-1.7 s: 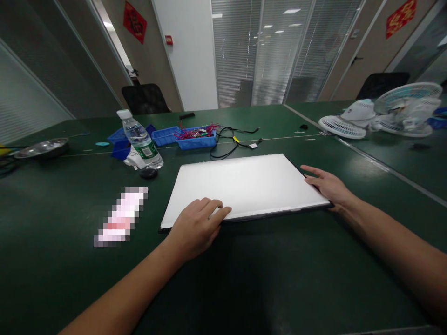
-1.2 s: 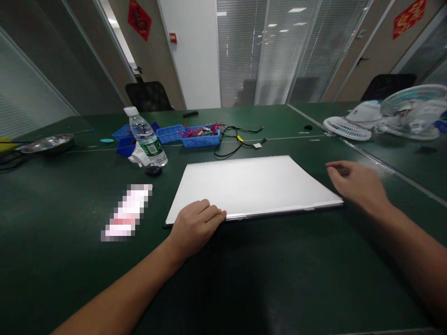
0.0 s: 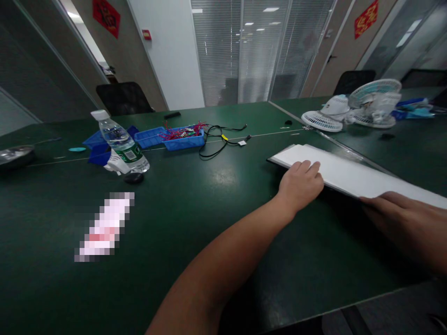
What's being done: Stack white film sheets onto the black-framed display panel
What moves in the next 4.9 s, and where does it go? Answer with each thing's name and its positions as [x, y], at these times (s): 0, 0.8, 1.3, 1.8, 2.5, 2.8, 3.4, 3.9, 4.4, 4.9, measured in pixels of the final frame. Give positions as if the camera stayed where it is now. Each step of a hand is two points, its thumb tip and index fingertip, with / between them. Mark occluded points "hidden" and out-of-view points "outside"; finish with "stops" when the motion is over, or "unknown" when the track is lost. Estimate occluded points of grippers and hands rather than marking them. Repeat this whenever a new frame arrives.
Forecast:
black-framed display panel: [353, 188] [350, 180] [349, 191] [284, 231] [237, 186] stops
translucent matte film sheet: [353, 176] [354, 168] hidden hidden [350, 161] [292, 171] [259, 177] [252, 184] [244, 185] [238, 185]

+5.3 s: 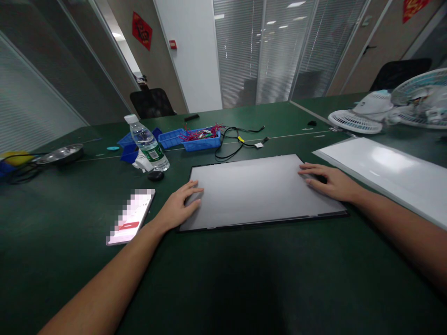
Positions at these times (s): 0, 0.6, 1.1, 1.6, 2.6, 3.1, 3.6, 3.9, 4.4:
glossy white film sheet: [397, 170] [397, 170] [397, 170] [399, 171] [388, 176] [390, 176] [381, 173] [331, 174] [312, 179]
right hand: [308, 181]/[299, 173] [308, 183]/[298, 175] [323, 166]/[330, 155] [331, 165]/[341, 161] [326, 164]/[338, 161] [326, 164]/[340, 159] [323, 161]/[328, 153] [294, 191]/[286, 180] [317, 167]/[319, 161]

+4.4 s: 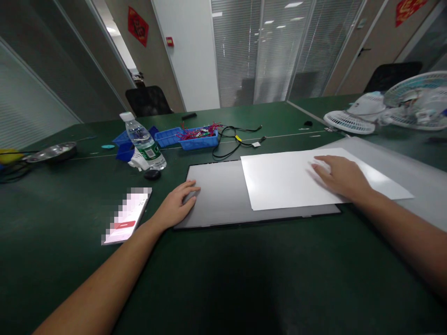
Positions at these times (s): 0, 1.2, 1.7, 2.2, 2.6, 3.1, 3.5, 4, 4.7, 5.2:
glossy white film sheet: [307, 178] [269, 188] [266, 188] [260, 188] [253, 189] [250, 189] [249, 188] stops
translucent matte film sheet: [398, 172] [398, 172] [398, 172] [398, 172] [398, 172] [398, 172] [398, 172] [398, 172] [398, 172] [387, 174]
right hand: [313, 166]/[315, 160] [301, 180]/[295, 171] [307, 175]/[301, 170] [305, 178]/[297, 175] [301, 187]/[287, 177] [306, 175]/[300, 175] [304, 177]/[297, 176] [303, 178]/[296, 175] unknown

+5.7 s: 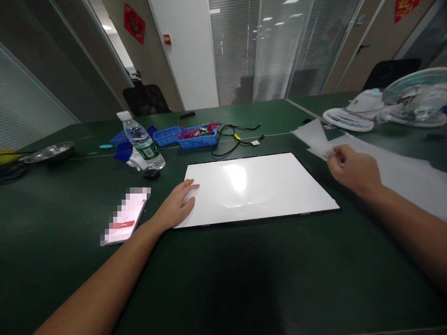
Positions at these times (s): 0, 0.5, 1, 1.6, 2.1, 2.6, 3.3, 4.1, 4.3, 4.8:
translucent matte film sheet: [377, 169] [319, 181] [304, 182] [284, 185] [275, 186] [262, 186] [251, 187] [244, 187] stops
translucent matte film sheet: [398, 167] [398, 167] [398, 167] [398, 167] [398, 167] [398, 167] [398, 167] [398, 167] [386, 169] [382, 171]
right hand: [329, 157]/[333, 151] [295, 201]/[285, 197] [298, 206]/[283, 195] [300, 180]/[296, 179] [306, 177]/[298, 173] [299, 188]/[286, 175] [304, 178]/[295, 171] [324, 163]/[332, 152] [327, 164]/[340, 157] [336, 156]/[335, 154]

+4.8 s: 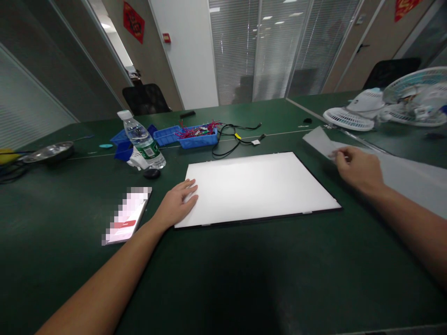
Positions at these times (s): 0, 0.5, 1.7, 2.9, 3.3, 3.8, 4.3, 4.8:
translucent matte film sheet: [384, 170] [316, 175] [270, 184] [251, 185] stops
right hand: [337, 156]/[336, 154] [302, 195]/[293, 191] [311, 168]/[314, 167] [306, 180]/[293, 171] [308, 174]/[299, 172] [305, 177]/[296, 176] stops

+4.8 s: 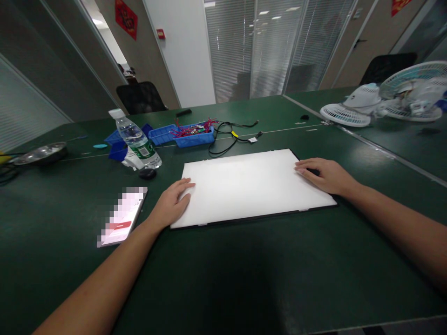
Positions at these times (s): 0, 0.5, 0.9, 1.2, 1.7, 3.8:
left hand: [189, 195]/[195, 186] [190, 195]/[195, 189] [190, 195]/[195, 188] [188, 190]/[189, 179] [191, 194]/[191, 182] [215, 214]/[212, 219]
right hand: [300, 174]/[294, 171] [300, 174]/[294, 172] [300, 174]/[294, 172] [308, 161]/[310, 158] [308, 165]/[301, 162] [319, 157]/[318, 157]

